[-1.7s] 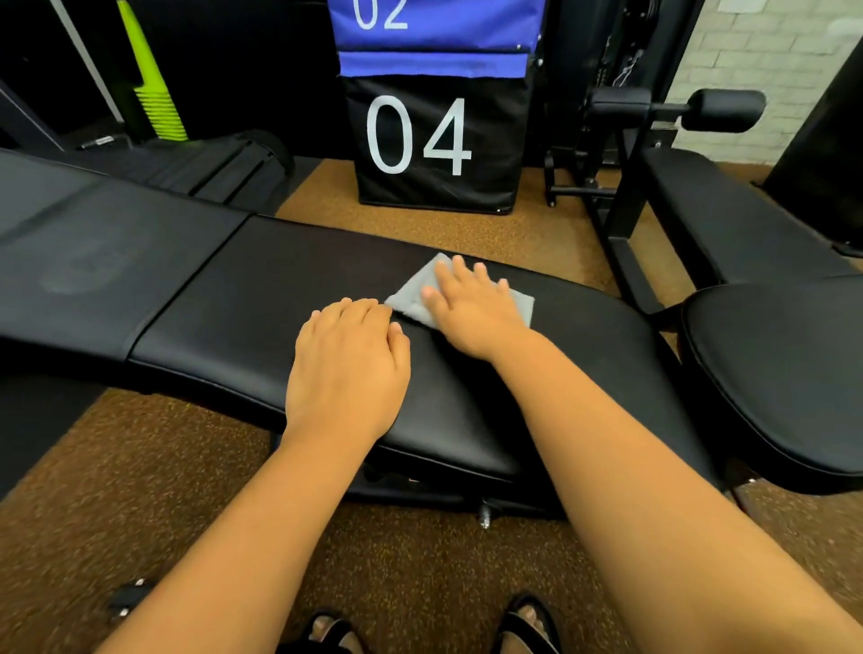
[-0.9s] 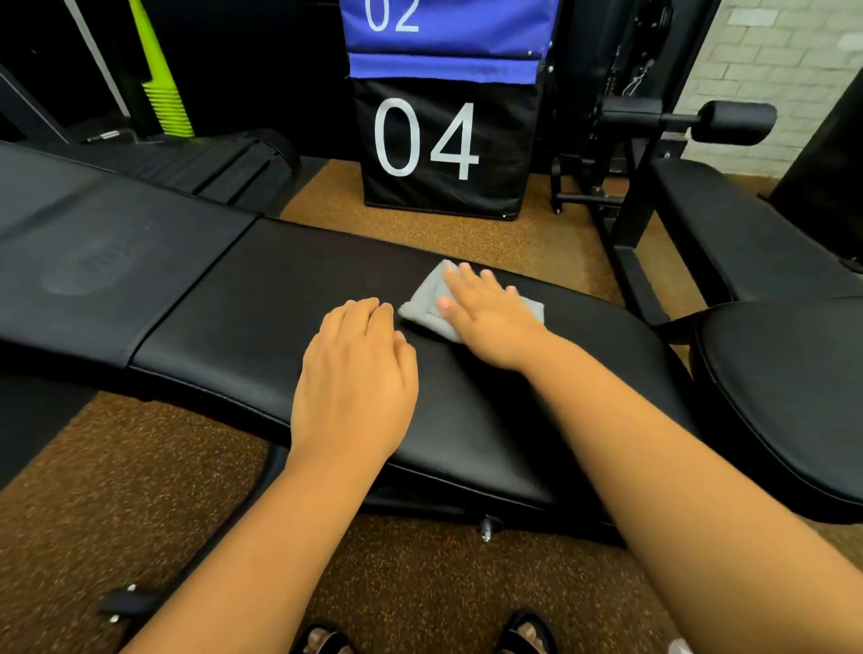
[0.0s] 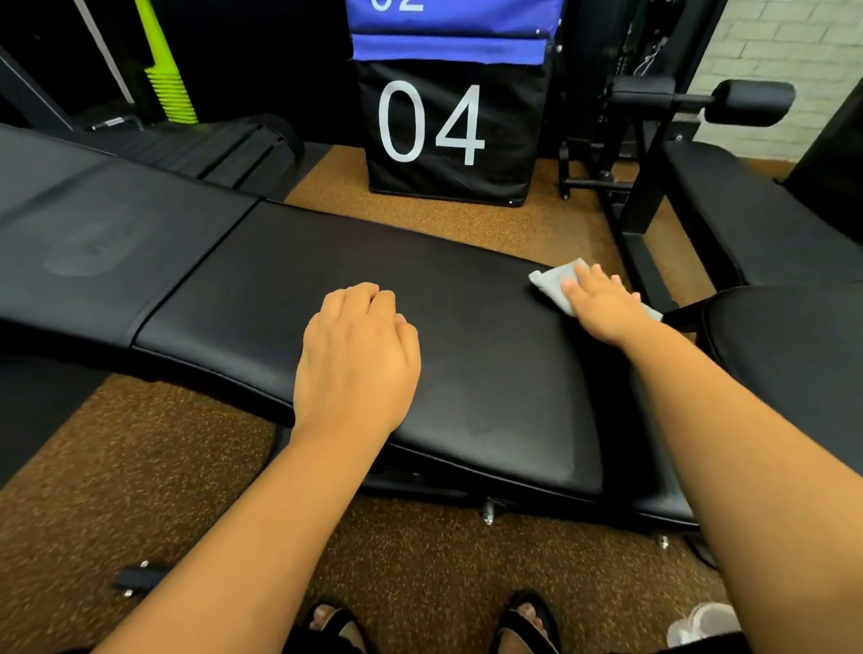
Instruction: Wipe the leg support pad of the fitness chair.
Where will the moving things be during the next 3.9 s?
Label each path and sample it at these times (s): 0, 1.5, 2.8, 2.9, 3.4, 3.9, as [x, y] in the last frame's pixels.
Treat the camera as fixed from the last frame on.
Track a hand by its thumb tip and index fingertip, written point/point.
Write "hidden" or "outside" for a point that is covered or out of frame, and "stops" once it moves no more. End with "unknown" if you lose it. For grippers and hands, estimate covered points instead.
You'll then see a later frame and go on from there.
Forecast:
grey cleaning cloth: [583, 290] [585, 415] [528, 453] [479, 438] [530, 477] [607, 499]
left hand: [390, 318]/[383, 311] [394, 324]/[382, 316] [410, 420]/[420, 382] [401, 403]/[410, 361] [488, 446]/[509, 420] [570, 526]/[589, 468]
right hand: [567, 282]/[578, 265] [556, 406]/[574, 366] [471, 487]/[494, 398] [412, 470]/[432, 376] [488, 503]/[495, 394] [589, 512]/[582, 436]

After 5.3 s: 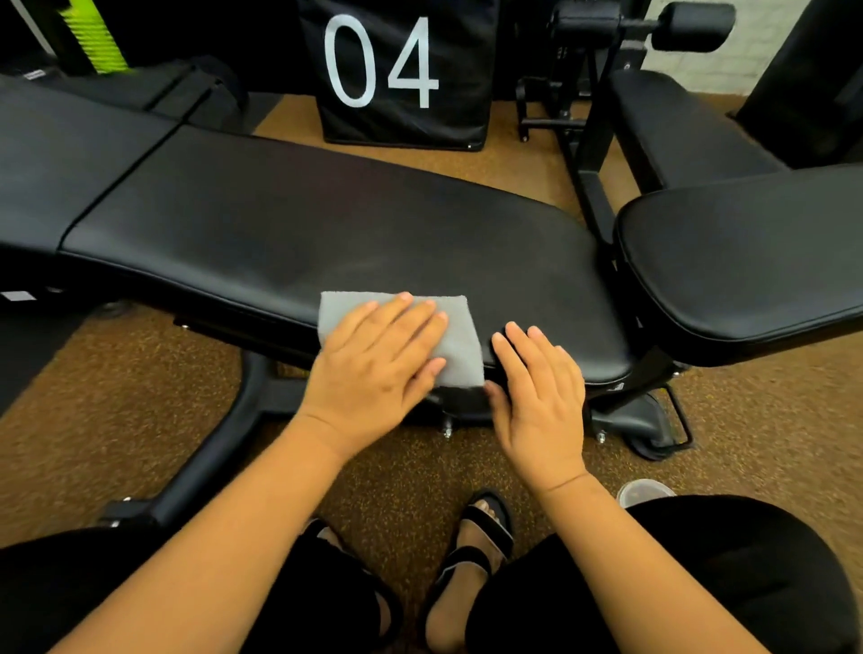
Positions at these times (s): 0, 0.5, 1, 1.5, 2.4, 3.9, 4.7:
grey cleaning cloth: [402, 337] [375, 327] [280, 292] [191, 274] [253, 300] [447, 334] [578, 333]
left hand: [433, 348]/[431, 309] [408, 333]/[403, 305] [314, 293]/[312, 272] [212, 260]/[220, 240] [272, 298]/[274, 265] [466, 300]/[476, 286] [454, 269]/[460, 261]
right hand: [494, 373]/[502, 331] [492, 372]/[504, 331] [484, 372]/[499, 331] [308, 300]/[310, 258] [347, 340]/[360, 288] [523, 265]/[519, 230] [549, 306]/[567, 277]

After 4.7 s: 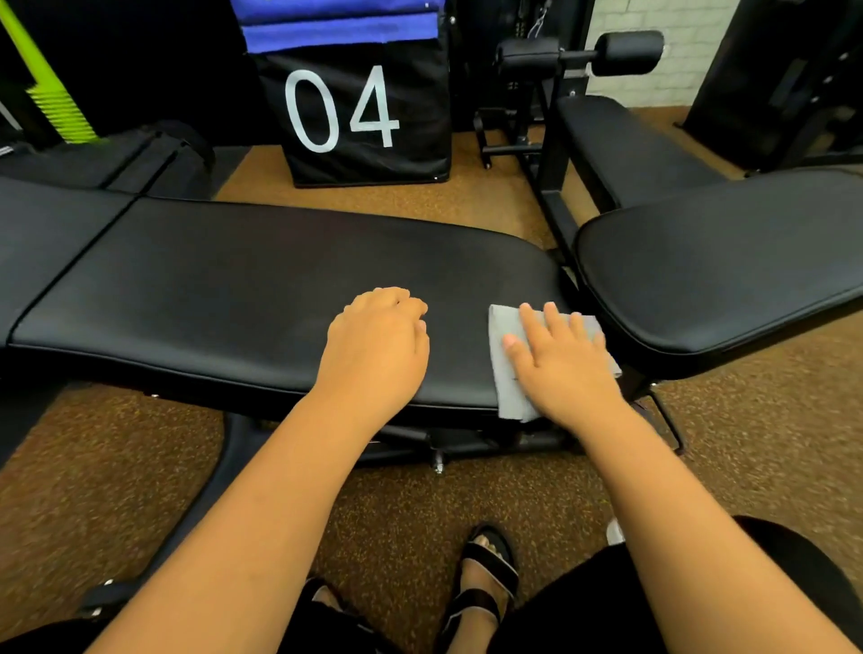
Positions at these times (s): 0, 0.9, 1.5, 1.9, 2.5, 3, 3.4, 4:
grey cleaning cloth: [546, 360] [552, 375] [522, 325] [515, 375] [499, 288] [492, 289] [500, 296] [516, 272]
left hand: [412, 314]/[419, 304] [477, 330]/[479, 312] [437, 314]/[431, 292] [425, 304]/[415, 282] [426, 306]/[417, 294] stops
right hand: [513, 337]/[529, 305] [569, 354]/[599, 337] [492, 304]/[502, 271] [486, 362]/[486, 314] [468, 271]/[481, 246] [465, 273]/[476, 248] [470, 281]/[487, 253] [489, 257]/[506, 236]

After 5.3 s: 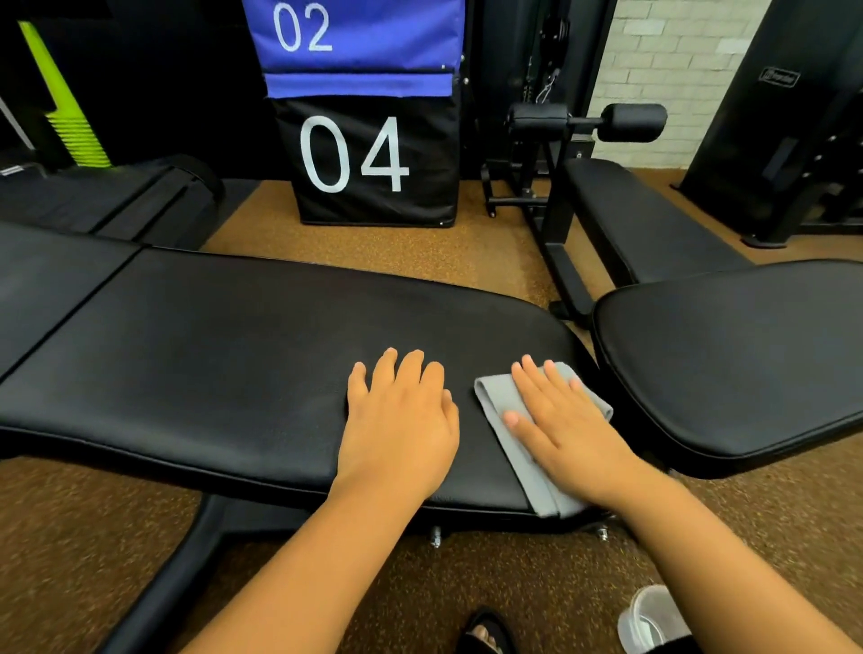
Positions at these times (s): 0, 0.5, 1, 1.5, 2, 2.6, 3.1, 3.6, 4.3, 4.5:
grey cleaning cloth: [542, 432] [552, 430] [465, 309] [530, 336] [535, 387] [423, 429] [356, 426] [367, 426] [655, 366] [826, 439]
left hand: [442, 390]/[434, 367] [440, 387]/[433, 371] [435, 392]/[424, 372] [433, 390]/[421, 384] [432, 393]/[424, 365] [220, 387]/[216, 359] [283, 379]/[279, 348] [348, 387]/[318, 373] [662, 321]/[652, 309] [844, 401]/[828, 379]
right hand: [510, 410]/[516, 360] [512, 404]/[543, 379] [437, 288]/[459, 285] [505, 317]/[521, 298] [507, 367]/[524, 334] [393, 409]/[407, 354] [311, 383]/[334, 345] [393, 391]/[412, 342] [691, 359]/[684, 330] [857, 439]/outside

